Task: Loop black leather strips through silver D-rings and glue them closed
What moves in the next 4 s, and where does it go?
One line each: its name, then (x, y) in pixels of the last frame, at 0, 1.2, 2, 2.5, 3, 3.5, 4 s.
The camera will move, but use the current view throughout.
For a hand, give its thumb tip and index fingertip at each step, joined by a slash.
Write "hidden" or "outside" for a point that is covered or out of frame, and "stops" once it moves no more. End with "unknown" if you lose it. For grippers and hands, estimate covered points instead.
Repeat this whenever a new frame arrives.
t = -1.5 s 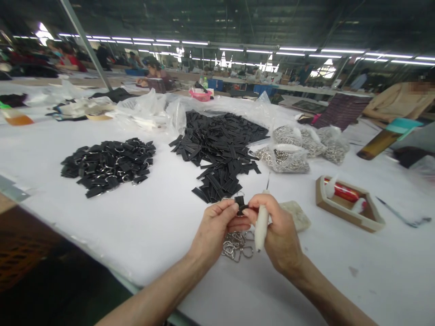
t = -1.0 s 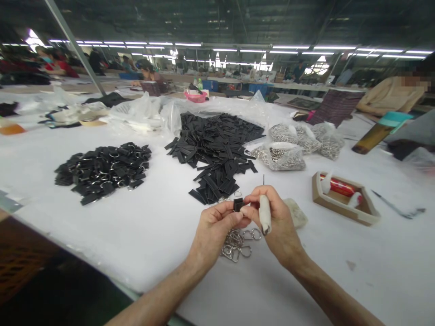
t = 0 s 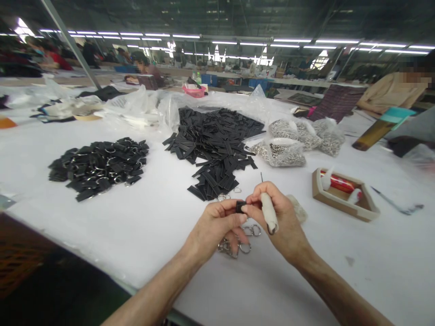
awl with white wrapped handle: (268, 211) (266, 214) (345, 196) (351, 196) (331, 200) (355, 201) (328, 207)
black leather strip: (241, 207) (239, 206) (244, 210) (252, 211) (255, 217) (257, 219) (259, 221)
left hand: (249, 215)/(254, 209) (246, 211)/(244, 213) (252, 211)/(250, 216) (260, 213)/(255, 217) (262, 218)/(259, 223) (262, 222)/(263, 228) (267, 226)/(268, 231)
right hand: (248, 208)/(254, 203) (247, 208)/(251, 206) (303, 190)/(305, 198) (310, 192)/(317, 205) (303, 204)/(305, 209) (306, 199)/(315, 209) (288, 204)/(299, 217)

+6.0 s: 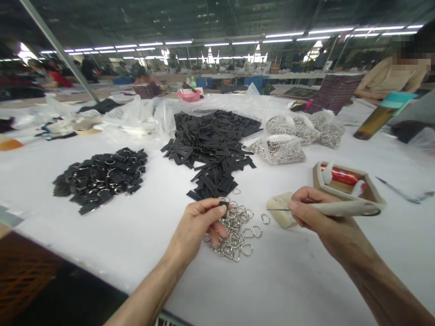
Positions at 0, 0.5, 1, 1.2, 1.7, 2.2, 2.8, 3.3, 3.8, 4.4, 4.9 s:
awl with white wrapped handle: (333, 209) (328, 210) (328, 212) (328, 211) (320, 211) (319, 214) (314, 213) (308, 218) (302, 220) stops
heap of loose silver D-rings: (231, 230) (231, 230) (239, 229) (239, 226) (225, 222) (231, 239) (227, 241) stops
bunch of black leather strips: (211, 185) (211, 185) (211, 185) (211, 185) (211, 185) (211, 185) (211, 185) (211, 182) (208, 182) (205, 178) (193, 199)
left hand: (227, 206)/(228, 211) (204, 189)/(202, 178) (256, 230)/(255, 218) (257, 231)/(259, 224) (255, 234)/(253, 239) (250, 219)/(246, 213) (232, 198)/(232, 199) (222, 190)/(224, 188) (218, 185)/(218, 189) (223, 180)/(226, 181) (206, 193)/(210, 194)
right hand: (288, 201)/(296, 213) (290, 198)/(294, 195) (291, 199)/(294, 196) (291, 198)/(294, 196) (286, 202)/(289, 200) (284, 203)/(287, 202) (282, 203)/(284, 203) (276, 207)/(280, 210) (273, 211)/(276, 214) stops

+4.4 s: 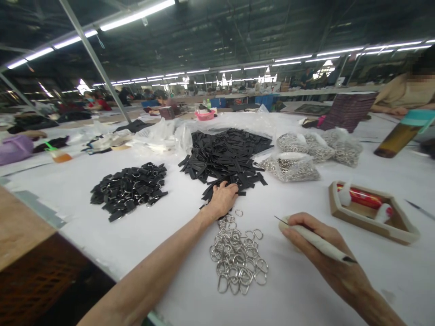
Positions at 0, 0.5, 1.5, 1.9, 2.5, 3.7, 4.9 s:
awl with white wrapped handle: (317, 242) (317, 241) (263, 283) (281, 268) (304, 251) (277, 269) (292, 253)
bunch of black leather strips: (218, 193) (207, 213) (208, 208) stops
black leather strip: hidden hidden (232, 212) (239, 220) (262, 232) (254, 229) (265, 231)
silver D-ring: hidden hidden hidden (256, 236) (267, 229) (253, 225) hidden
left hand: (235, 195)/(238, 197) (219, 208)/(223, 209) (235, 212)/(236, 211) (243, 223)/(246, 221) (259, 237)/(266, 249) (257, 231)/(259, 225) (272, 242)/(278, 238)
right hand: (285, 230)/(288, 234) (285, 230)/(288, 233) (254, 259)/(253, 269) (268, 247)/(263, 250) (275, 228)/(282, 231) (269, 249)/(260, 254) (274, 237)/(279, 238)

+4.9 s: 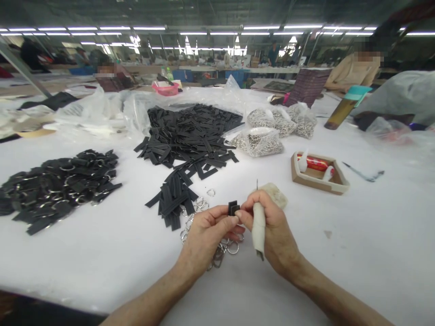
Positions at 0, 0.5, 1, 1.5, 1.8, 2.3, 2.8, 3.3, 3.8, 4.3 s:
awl with white wrapped handle: (259, 225) (261, 222) (261, 222) (263, 218) (261, 218) (261, 219) (259, 219) (259, 220) (262, 220) (316, 195)
left hand: (241, 218)/(246, 214) (240, 218)/(245, 215) (239, 218)/(246, 216) (243, 219)/(250, 217) (243, 217)/(247, 220) (242, 215)/(246, 218) (241, 214)/(247, 217) (242, 214)/(247, 218) (239, 212)/(243, 218) (234, 211)/(240, 222)
right hand: (242, 213)/(247, 213) (241, 213)/(248, 208) (242, 214)/(248, 210) (242, 212)/(249, 209) (241, 212)/(248, 210) (242, 211)/(248, 209) (242, 212)/(248, 210) (242, 213)/(247, 210) (242, 211)/(249, 209) (282, 181)/(273, 187)

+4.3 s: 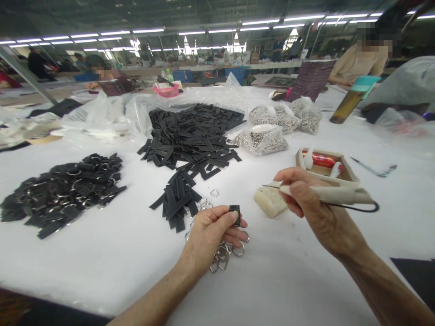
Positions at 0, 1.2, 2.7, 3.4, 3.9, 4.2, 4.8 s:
awl with white wrapped handle: (325, 194) (325, 186) (308, 180) (320, 175) (316, 182) (310, 183) (305, 185)
black leather strip: (235, 215) (233, 215) (244, 207) (244, 209) (248, 211) (250, 212) (252, 215)
left hand: (238, 211)/(245, 223) (237, 209)/(244, 222) (250, 204)/(254, 215) (250, 206)/(254, 217) (253, 210)/(259, 221) (255, 212)/(261, 223) (255, 214)/(261, 226)
right hand: (288, 180)/(278, 186) (278, 180)/(288, 186) (288, 189)/(289, 191) (293, 184)/(295, 189) (281, 183)/(289, 194) (277, 186)/(285, 196) (273, 189)/(281, 199)

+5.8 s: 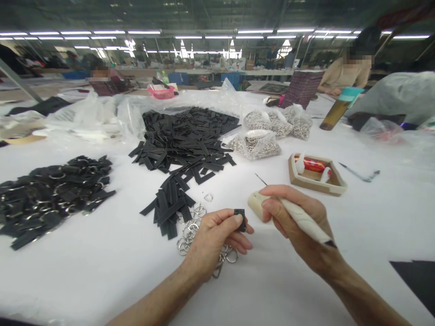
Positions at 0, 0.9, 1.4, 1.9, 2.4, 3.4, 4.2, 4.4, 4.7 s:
awl with white wrapped handle: (299, 216) (274, 221) (276, 233) (271, 239) (266, 245) (257, 238) (229, 241) (237, 235) (272, 210)
black leather strip: (240, 219) (240, 219) (236, 220) (115, 214) hidden hidden hidden hidden hidden
black leather strip: hidden hidden hidden hidden hidden (168, 208) (204, 199) (206, 202) (224, 216)
left hand: (243, 215)/(251, 228) (244, 217)/(251, 227) (243, 218)/(247, 230) (122, 209)/(123, 220) (84, 215)/(88, 215) (170, 206)/(175, 206) (208, 201)/(208, 195) (209, 201)/(207, 198) (228, 214)/(225, 211)
right hand: (266, 201)/(262, 195) (250, 216)/(253, 214) (248, 221)/(251, 218) unknown

